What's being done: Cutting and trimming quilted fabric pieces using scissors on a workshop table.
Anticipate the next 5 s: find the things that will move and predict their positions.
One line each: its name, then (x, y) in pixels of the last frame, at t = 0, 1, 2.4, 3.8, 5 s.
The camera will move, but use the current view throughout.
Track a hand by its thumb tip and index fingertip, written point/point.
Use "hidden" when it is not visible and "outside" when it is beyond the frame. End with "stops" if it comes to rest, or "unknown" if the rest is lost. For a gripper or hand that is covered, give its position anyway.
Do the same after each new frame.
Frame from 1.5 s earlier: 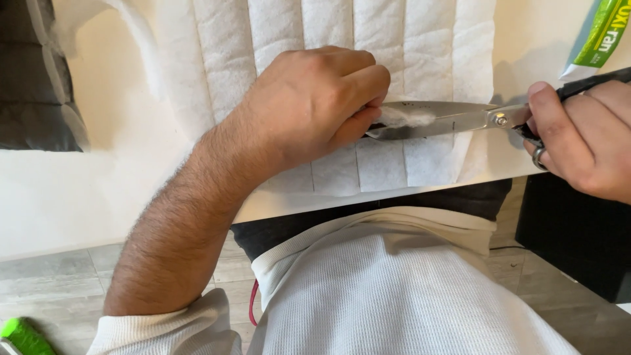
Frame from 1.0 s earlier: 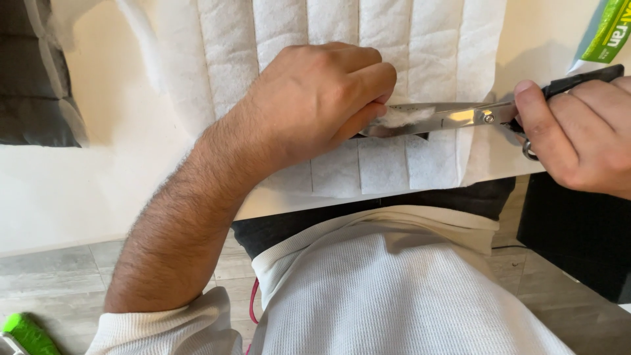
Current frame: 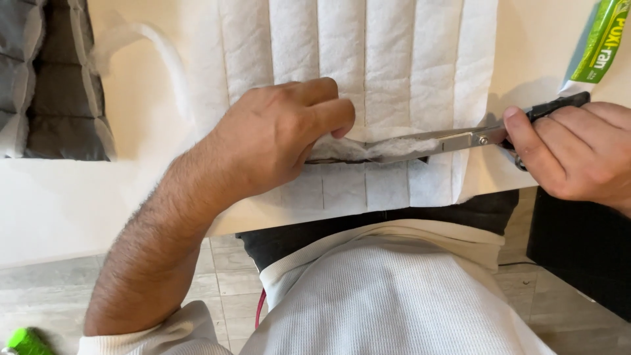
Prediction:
large metal scissors with black handles: (483, 139) (490, 128) (471, 125) (450, 120) (445, 125)
left hand: (307, 125)/(332, 126) (342, 155)/(323, 131) (338, 131)/(327, 124) (331, 126)/(318, 126) (296, 134)/(289, 127)
right hand: (502, 123)/(510, 106) (514, 135)/(517, 102) (502, 120)/(503, 100) (489, 107)/(483, 89) (476, 111)/(477, 99)

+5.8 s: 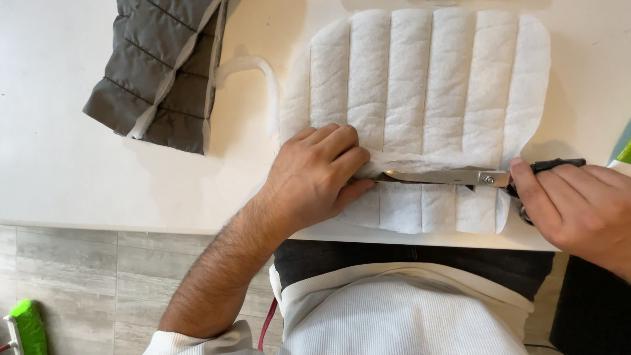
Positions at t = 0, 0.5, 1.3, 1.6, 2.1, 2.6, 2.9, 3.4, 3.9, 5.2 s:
large metal scissors with black handles: (488, 178) (495, 177) (492, 173) (484, 170) (472, 167) (476, 166) (471, 164) (466, 164) (466, 165) (439, 172)
white quilted fabric piece: (414, 120) (414, 120) (414, 118) (410, 115) (404, 116) (406, 116) (404, 123) stops
left hand: (378, 178)/(354, 165) (374, 169)/(357, 164) (357, 151)/(356, 160) (369, 152)/(352, 159) (364, 150)/(352, 158) (358, 154)/(350, 161) (353, 151)/(347, 159) (361, 155)/(349, 159) (358, 149)/(350, 155) (361, 147)/(356, 152)
right hand: (517, 177)/(520, 166) (520, 188)/(525, 161) (519, 190)/(525, 153) (513, 186)/(518, 147) (498, 187)/(503, 146) (503, 184)/(508, 144) (501, 186)/(505, 139) (497, 181)/(496, 139) (493, 181)/(495, 140) (464, 182)/(466, 151)

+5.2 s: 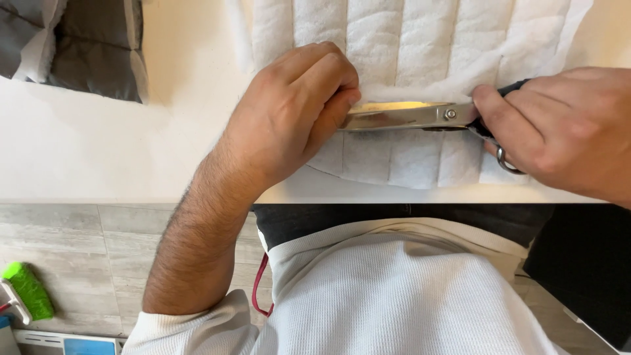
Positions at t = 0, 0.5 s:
large metal scissors with black handles: (451, 115) (593, 129)
white quilted fabric piece: (416, 51) (368, 33)
left hand: (353, 84)/(346, 92) (271, 101)/(273, 89)
right hand: (481, 127)/(487, 86) (584, 152)/(601, 109)

